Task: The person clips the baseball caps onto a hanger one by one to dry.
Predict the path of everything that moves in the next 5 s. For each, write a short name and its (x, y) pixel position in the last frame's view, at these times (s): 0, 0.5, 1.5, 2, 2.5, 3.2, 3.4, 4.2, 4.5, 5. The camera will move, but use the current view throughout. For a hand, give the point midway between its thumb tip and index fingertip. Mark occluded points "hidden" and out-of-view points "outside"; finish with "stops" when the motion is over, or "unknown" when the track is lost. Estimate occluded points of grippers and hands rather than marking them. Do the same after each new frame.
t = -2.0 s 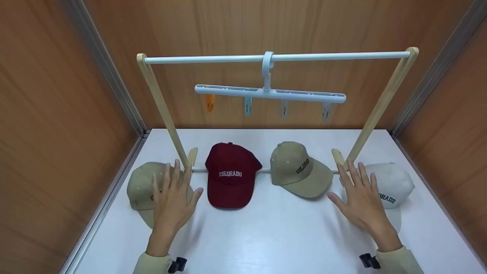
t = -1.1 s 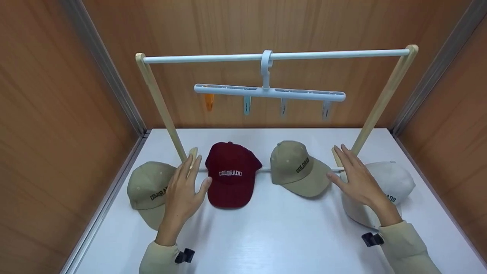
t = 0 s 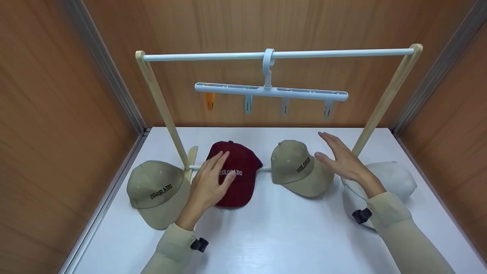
left hand: (228, 162) (238, 156) (255, 154) (262, 152) (265, 153) (269, 155) (271, 154) (280, 156) (282, 156) (287, 154)

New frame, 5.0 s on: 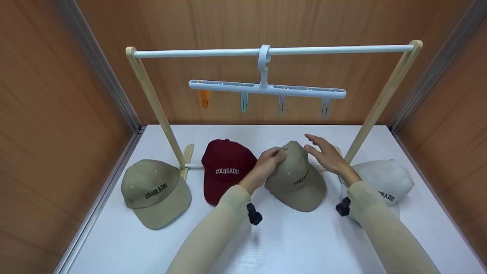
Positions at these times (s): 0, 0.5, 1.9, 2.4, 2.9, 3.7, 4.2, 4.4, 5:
khaki baseball cap: (295, 175) (293, 180) (289, 185) (293, 185) (296, 181) (302, 170) (307, 164) (308, 162) (309, 159)
left hand: (284, 152) (285, 154) (286, 156) (285, 158) (286, 155) (291, 144) (297, 139) (298, 137) (300, 133)
right hand: (302, 140) (301, 140) (297, 153) (300, 157) (302, 154) (308, 145) (315, 141) (316, 138) (319, 135)

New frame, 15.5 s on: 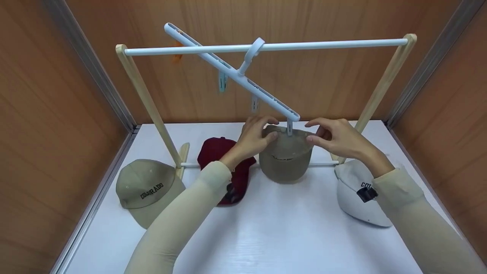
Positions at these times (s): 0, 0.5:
left hand: (275, 129) (252, 128)

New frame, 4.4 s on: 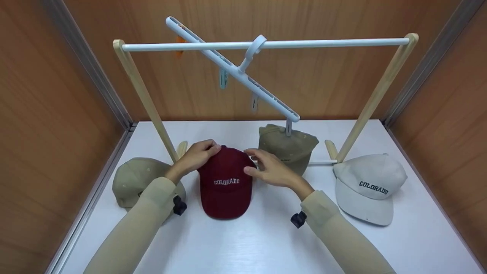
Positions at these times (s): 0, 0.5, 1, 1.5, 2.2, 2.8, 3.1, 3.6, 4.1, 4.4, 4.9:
dark red baseball cap: (226, 182) (227, 182) (229, 181) (229, 180) (236, 180) (240, 182) (243, 179) (244, 172) (244, 167) (245, 165) (246, 163)
left hand: (216, 150) (221, 150) (226, 151) (229, 152) (230, 153) (230, 153) (230, 154) (231, 145) (233, 138) (233, 133) (234, 130)
right hand: (241, 160) (241, 155) (240, 152) (240, 157) (241, 160) (243, 157) (243, 154) (246, 149) (249, 144) (249, 140) (249, 136)

